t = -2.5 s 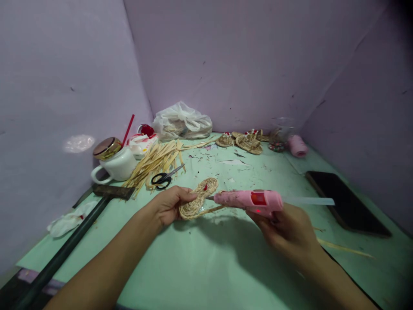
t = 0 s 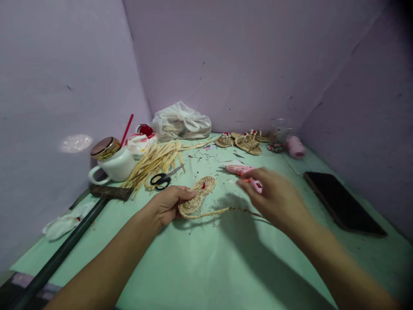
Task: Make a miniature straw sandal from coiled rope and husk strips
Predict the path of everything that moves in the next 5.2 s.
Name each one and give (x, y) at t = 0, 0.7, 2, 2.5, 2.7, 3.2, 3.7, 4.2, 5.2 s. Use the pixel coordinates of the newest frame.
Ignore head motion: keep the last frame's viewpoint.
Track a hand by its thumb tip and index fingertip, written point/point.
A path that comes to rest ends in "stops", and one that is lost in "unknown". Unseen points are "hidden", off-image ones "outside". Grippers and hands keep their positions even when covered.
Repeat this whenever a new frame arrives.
coiled straw sandal sole with braided tail: (197, 197) (204, 206) (206, 211) (207, 211) (206, 211) (205, 212) (205, 213) stops
left hand: (197, 196)/(199, 194) (205, 206)/(207, 205) (206, 220)/(203, 203) (203, 219)/(205, 209) (204, 219)/(203, 208) (199, 218)/(202, 211) (205, 216)/(204, 206) (204, 215)/(200, 207) (192, 223)/(200, 195)
right hand: (238, 183)/(241, 182) (227, 212)/(227, 212) (219, 218)/(222, 222) (219, 219)/(221, 223) (219, 220)/(221, 225) (219, 225)/(222, 221) (220, 226)/(225, 225) (220, 225)/(226, 229) (215, 222)/(222, 230)

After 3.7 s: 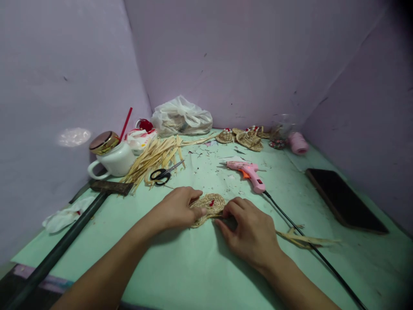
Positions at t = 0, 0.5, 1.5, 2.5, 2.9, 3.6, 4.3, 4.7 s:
left hand: (205, 211)/(204, 202) (204, 210)/(200, 202) (192, 218)/(200, 190) (209, 215)/(202, 203) (204, 215)/(202, 205) (205, 215)/(201, 206) (205, 215)/(202, 208) (209, 214)/(205, 207)
right hand: (221, 221)/(225, 220) (221, 220)/(226, 224) (215, 217)/(222, 225) (218, 218)/(224, 222) (229, 217)/(231, 214) (228, 213)/(229, 217) (227, 208)/(227, 211) (220, 219)/(212, 215)

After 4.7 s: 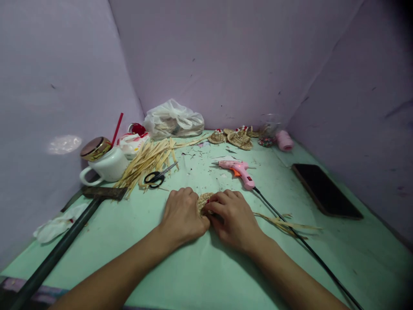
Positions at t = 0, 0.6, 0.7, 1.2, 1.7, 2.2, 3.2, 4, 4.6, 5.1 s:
coiled straw sandal sole with braided tail: (202, 204) (202, 205) (202, 206) (200, 205) (201, 211) (195, 186) (214, 210) (217, 215) (215, 215) (214, 212)
left hand: (202, 213)/(198, 207) (202, 214)/(199, 209) (202, 214)/(199, 208) (201, 212)/(199, 208) (199, 199)/(201, 194) (193, 181)/(192, 179) (215, 205)/(218, 202) (214, 207)/(214, 205) (205, 195)/(209, 204) (212, 200)/(209, 206)
right hand: (213, 217)/(205, 214) (210, 214)/(204, 213) (210, 214)/(205, 213) (211, 214)/(206, 214) (226, 198)/(219, 194) (224, 196)/(221, 200) (230, 187)/(221, 179) (226, 191)/(216, 184) (223, 191)/(216, 186) (229, 181)/(219, 183)

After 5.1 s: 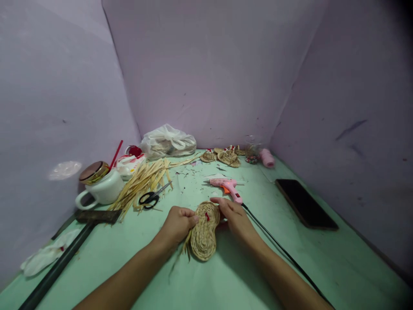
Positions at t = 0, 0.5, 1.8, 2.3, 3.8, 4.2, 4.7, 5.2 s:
coiled straw sandal sole with braided tail: (205, 231) (204, 224) (204, 224) (207, 227) (206, 227) (203, 222) stops
left hand: (204, 219)/(201, 225) (202, 213)/(197, 218) (201, 213)/(198, 217) (198, 209)/(196, 218) (205, 219)/(203, 218) (206, 219)/(205, 218) (209, 223)/(209, 221) (209, 223)/(209, 220)
right hand: (218, 199)/(210, 202) (211, 205)/(212, 212) (213, 207)/(212, 212) (211, 213)/(209, 212) (209, 213)/(208, 212) (210, 211)/(211, 208) (209, 213)/(212, 212) (209, 213)/(213, 212)

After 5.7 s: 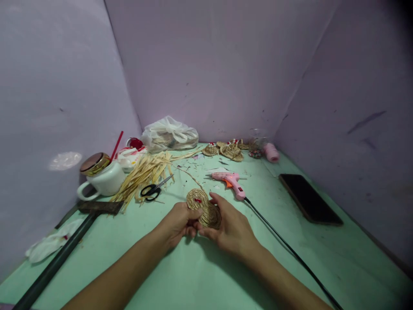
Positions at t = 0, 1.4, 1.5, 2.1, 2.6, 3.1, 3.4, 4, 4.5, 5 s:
coiled straw sandal sole with braided tail: (204, 209) (197, 217) (198, 217) (202, 218) (208, 218) stops
left hand: (206, 209)/(204, 213) (190, 229)/(194, 214) (189, 229)/(195, 214) (197, 227)/(203, 212) (202, 228)/(208, 214) (204, 227)/(212, 213) (203, 228)/(209, 213) (205, 228)/(211, 216) stops
right hand: (205, 227)/(210, 194) (209, 228)/(201, 209) (211, 228)/(201, 208) (214, 230)/(203, 208) (210, 215)/(207, 207) (210, 212)/(207, 212) (211, 214)/(209, 207) (210, 213)/(209, 212) stops

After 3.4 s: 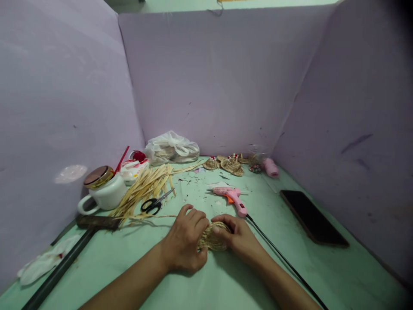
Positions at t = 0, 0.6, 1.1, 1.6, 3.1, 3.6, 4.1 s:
left hand: (205, 247)/(211, 231) (207, 247)/(214, 235) (205, 246)/(213, 237) (206, 247)/(213, 235) (209, 240)/(212, 227) stops
right hand: (213, 232)/(211, 225) (212, 231)/(211, 229) (212, 233)/(211, 231) (213, 232)/(212, 231) (213, 237)/(214, 223) (216, 222)/(214, 223) (216, 221)/(214, 224)

